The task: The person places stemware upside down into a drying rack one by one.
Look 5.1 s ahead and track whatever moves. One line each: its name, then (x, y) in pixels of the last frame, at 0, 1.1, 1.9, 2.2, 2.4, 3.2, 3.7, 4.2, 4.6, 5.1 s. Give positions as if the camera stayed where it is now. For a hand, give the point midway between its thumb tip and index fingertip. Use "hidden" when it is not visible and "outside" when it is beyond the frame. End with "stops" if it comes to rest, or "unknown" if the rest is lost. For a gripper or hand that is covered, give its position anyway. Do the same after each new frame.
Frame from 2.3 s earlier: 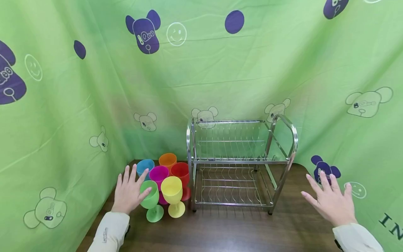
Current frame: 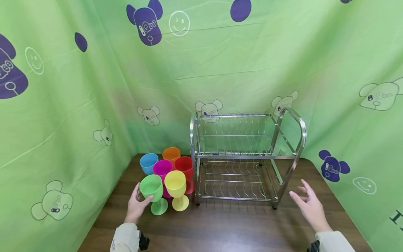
green plastic goblet: (154, 192) (154, 191) (148, 190) (151, 186) (157, 187) (196, 193) (214, 195) (222, 198) (227, 197) (230, 198)
left hand: (155, 189) (164, 193) (158, 192) (160, 188) (168, 188) (205, 194) (225, 196) (234, 198) (239, 197) (246, 202)
right hand: (307, 185) (282, 200) (277, 200) (269, 202) (266, 203) (253, 206) (246, 203) (247, 202) stops

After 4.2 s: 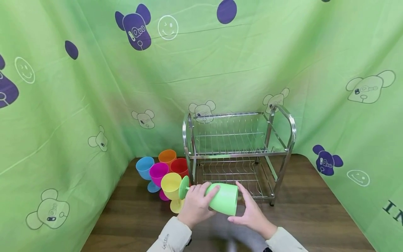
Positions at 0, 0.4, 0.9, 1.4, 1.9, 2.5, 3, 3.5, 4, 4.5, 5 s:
green plastic goblet: (217, 197) (222, 195) (224, 197) (223, 194) (224, 193) (230, 187) (224, 192) (228, 196) (229, 197) (231, 192) (234, 183)
left hand: (229, 196) (234, 196) (241, 199) (230, 193) (223, 188) (227, 186) (224, 183) (229, 183) (234, 183) (239, 184) (231, 174)
right hand: (242, 200) (244, 197) (241, 197) (244, 195) (247, 194) (257, 185) (253, 189) (245, 198) (243, 200) (243, 197) (247, 189)

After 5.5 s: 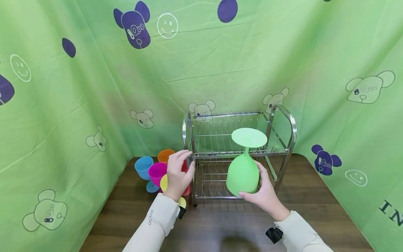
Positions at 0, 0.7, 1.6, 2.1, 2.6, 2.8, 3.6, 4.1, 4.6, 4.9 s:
green plastic goblet: (244, 169) (255, 147) (259, 112) (256, 115) (254, 118) (255, 121) (254, 128) (256, 129) stops
left hand: (203, 156) (192, 156) (201, 165) (201, 166) (201, 166) (201, 166) (201, 166) (202, 166) (200, 166) (192, 167)
right hand: (257, 176) (268, 156) (272, 119) (269, 121) (267, 124) (267, 125) (267, 131) (269, 132) (272, 133) (274, 130)

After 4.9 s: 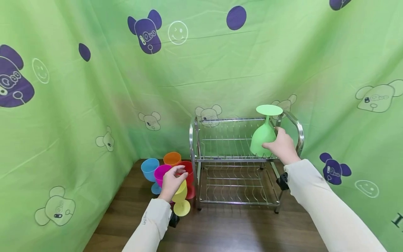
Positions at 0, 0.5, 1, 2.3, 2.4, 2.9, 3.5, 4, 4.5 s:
yellow plastic goblet: (180, 194) (180, 194) (180, 194) (180, 194) (180, 194) (173, 188) (173, 189) (177, 189) (185, 191)
left hand: (197, 170) (185, 174) (180, 178) (184, 181) (186, 181) (189, 183) (188, 190) (190, 192) (195, 195)
right hand: (281, 136) (271, 143) (260, 164) (217, 200) (215, 201) (213, 202) (217, 202) (218, 202) (221, 200)

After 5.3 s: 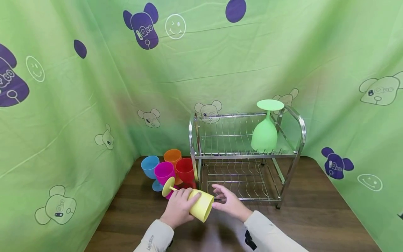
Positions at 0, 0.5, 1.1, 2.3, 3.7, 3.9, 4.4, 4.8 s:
yellow plastic goblet: (196, 203) (202, 205) (206, 202) (211, 197) (233, 166) (235, 158) (238, 143) (238, 127)
left hand: (209, 204) (215, 204) (218, 201) (214, 194) (198, 170) (200, 169) (201, 167) (205, 166)
right hand: (223, 195) (219, 200) (219, 201) (224, 196) (244, 161) (246, 154) (250, 138) (248, 123)

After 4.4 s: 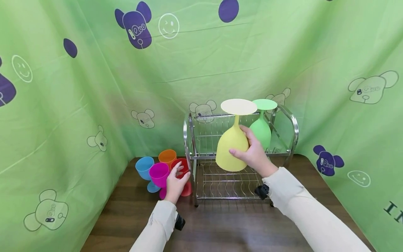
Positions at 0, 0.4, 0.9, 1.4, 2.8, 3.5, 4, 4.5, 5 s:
yellow plastic goblet: (232, 142) (232, 127) (232, 120) (230, 123) (231, 133) stops
right hand: (245, 137) (243, 123) (241, 116) (240, 117) (239, 127) (240, 128) (240, 128) (241, 127) (245, 129)

